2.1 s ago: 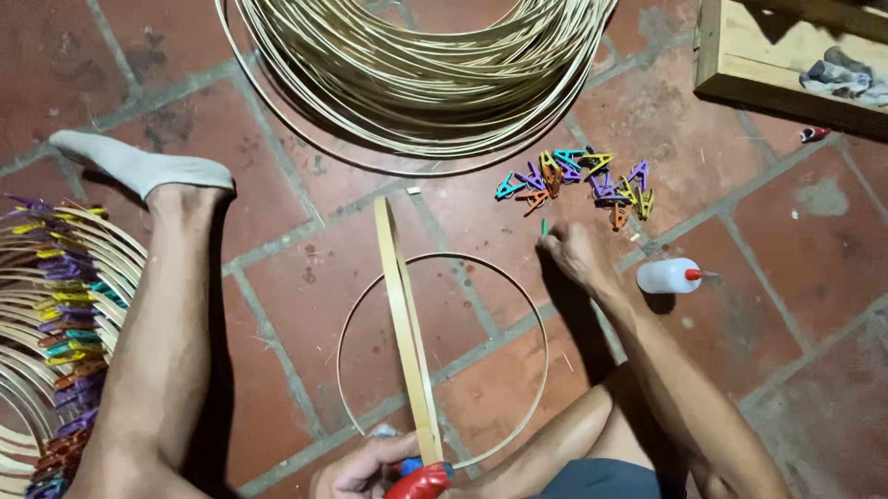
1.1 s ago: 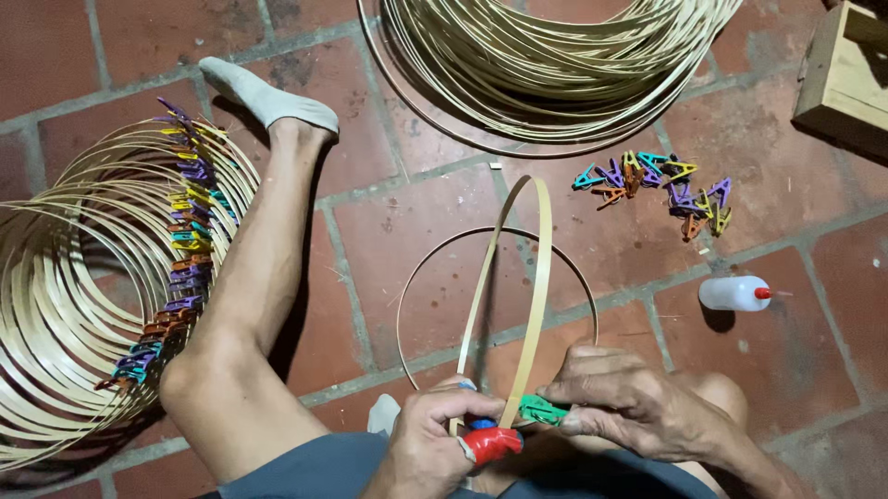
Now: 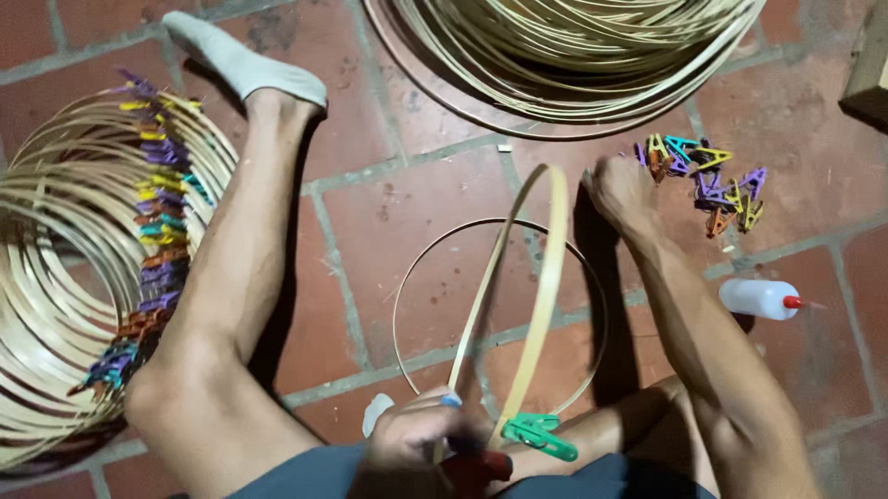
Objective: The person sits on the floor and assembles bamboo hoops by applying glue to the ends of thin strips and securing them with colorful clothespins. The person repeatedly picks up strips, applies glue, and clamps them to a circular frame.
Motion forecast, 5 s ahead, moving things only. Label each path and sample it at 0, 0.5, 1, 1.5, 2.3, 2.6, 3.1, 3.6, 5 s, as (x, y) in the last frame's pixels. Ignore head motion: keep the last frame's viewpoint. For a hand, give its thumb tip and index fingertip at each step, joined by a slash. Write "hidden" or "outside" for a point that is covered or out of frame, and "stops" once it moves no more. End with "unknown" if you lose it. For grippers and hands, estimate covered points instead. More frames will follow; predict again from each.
bamboo strip hoop: (519, 312) (516, 350) (430, 364) outside hidden hidden hidden hidden hidden
bamboo strip hoop: (486, 129) (486, 129) (486, 129) (486, 129) (486, 129) (474, 126) (488, 267) (460, 434) (500, 334)
green clothespin: (538, 435) (544, 488) (459, 481) hidden hidden hidden hidden hidden hidden
teal clothespin: hidden (501, 436) (391, 443) outside hidden hidden hidden hidden hidden
left hand: (491, 447)/(492, 424) outside/(506, 484) outside/(420, 484) outside (120, 363)/(133, 339) (382, 261)/(401, 255) (408, 178)/(415, 192) (350, 250)/(349, 241) (423, 249)/(436, 263)
right hand: (579, 175)/(595, 181) (510, 457)/(489, 411) (533, 436)/(518, 368) (574, 357)/(572, 345) (581, 172)/(578, 182) (599, 116)/(603, 123) (620, 271)/(630, 268) (604, 294)/(620, 276) (547, 258)/(544, 262)

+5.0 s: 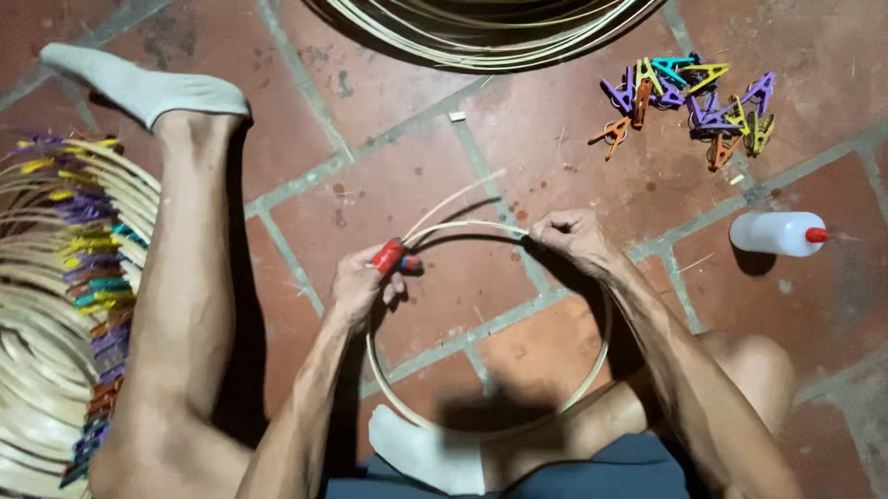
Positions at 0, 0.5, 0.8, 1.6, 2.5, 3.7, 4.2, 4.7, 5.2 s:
bamboo strip hoop: (486, 330) (499, 308) (501, 316) outside outside (472, 360) (468, 363) (468, 371) (481, 352)
glue bottle with red cap: (777, 233) (777, 233) (777, 233) (777, 233) (777, 233) (740, 298) (669, 477) (677, 490) (754, 297)
left hand: (394, 246)/(411, 258) (496, 242)/(494, 255) (498, 245)/(497, 257) outside/(542, 476) (549, 491)/(563, 469) (532, 489)/(519, 418) (534, 491)/(516, 409) outside/(523, 418) (527, 481)/(510, 402)
right hand: (535, 232)/(533, 236) (527, 243)/(522, 247) (528, 246)/(521, 250) (580, 469)/(583, 471) (595, 494)/(592, 476) (723, 324)/(766, 267) (663, 490)/(648, 411) (689, 498)/(650, 415) (744, 323)/(775, 259)

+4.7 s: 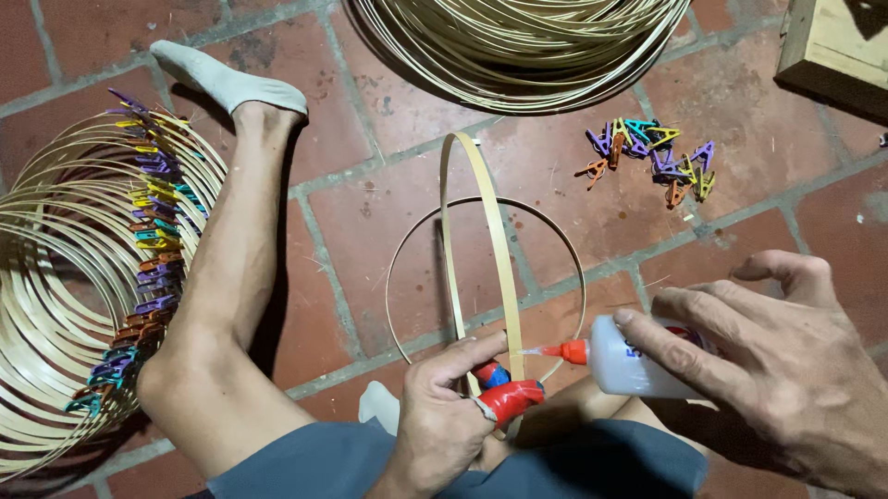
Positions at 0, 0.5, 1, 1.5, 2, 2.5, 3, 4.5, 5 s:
bamboo strip hoop: (483, 277) (489, 275) (463, 271) (474, 276) (494, 285) (501, 278) (495, 277) (109, 209) outside
orange clothespin: (591, 172) (591, 172) (591, 172) (588, 181) (535, 398) (531, 394) (511, 396) (188, 363) (101, 395)
purple clothespin: (598, 141) (598, 141) (598, 141) (598, 141) (598, 141) (598, 141) hidden (173, 347) (122, 400)
glue bottle with red cap: (641, 356) (712, 280) (762, 284) stops
left hand: (533, 397)/(520, 339) (520, 391)/(509, 334) (455, 397)/(463, 335) (497, 399)/(488, 351) (511, 423)/(507, 376) (506, 426)/(511, 378) (456, 412)/(469, 364) (102, 457)/(82, 426) (53, 421)/(76, 417)
right hand: (652, 397)/(623, 317) (707, 309)/(732, 255) (729, 302)/(750, 286) (581, 193)/(599, 193) (563, 421)/(530, 384) (554, 419)/(524, 381) (610, 136)/(616, 132) (597, 271)/(598, 256) (569, 315)/(571, 311)

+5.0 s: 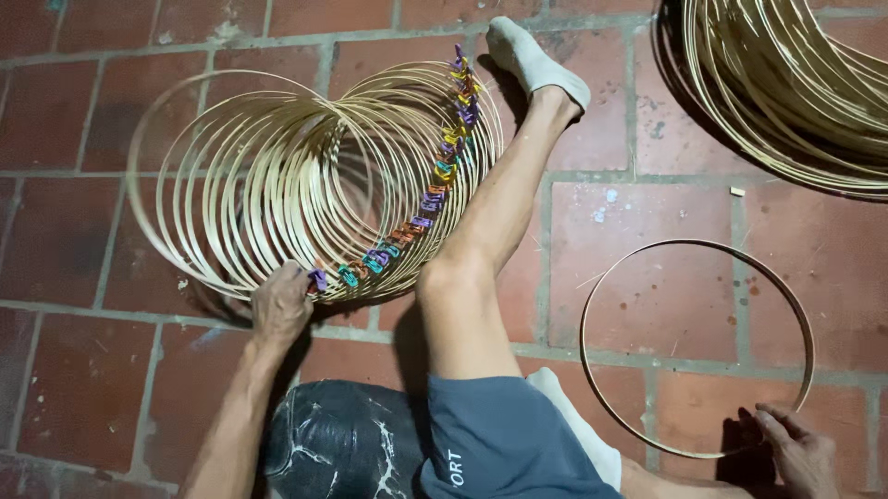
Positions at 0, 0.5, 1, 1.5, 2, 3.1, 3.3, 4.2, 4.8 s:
bamboo strip hoop: hidden hidden (817, 187) (668, 353) (605, 420) (705, 370) (698, 370) (721, 362) (837, 498)
left hand: (296, 274)/(310, 278) (374, 243)/(375, 234) (667, 226)/(680, 232) (615, 194)/(610, 188) (583, 221)/(581, 209) (631, 270)/(639, 269) (639, 275)/(645, 273) (736, 276)/(743, 283) (807, 483)/(849, 472)
right hand: (759, 408)/(759, 404) (855, 274)/(842, 287) outside outside (825, 365)/(830, 358) (805, 331)/(802, 321) (783, 326)/(777, 317) (777, 303)/(768, 301) outside

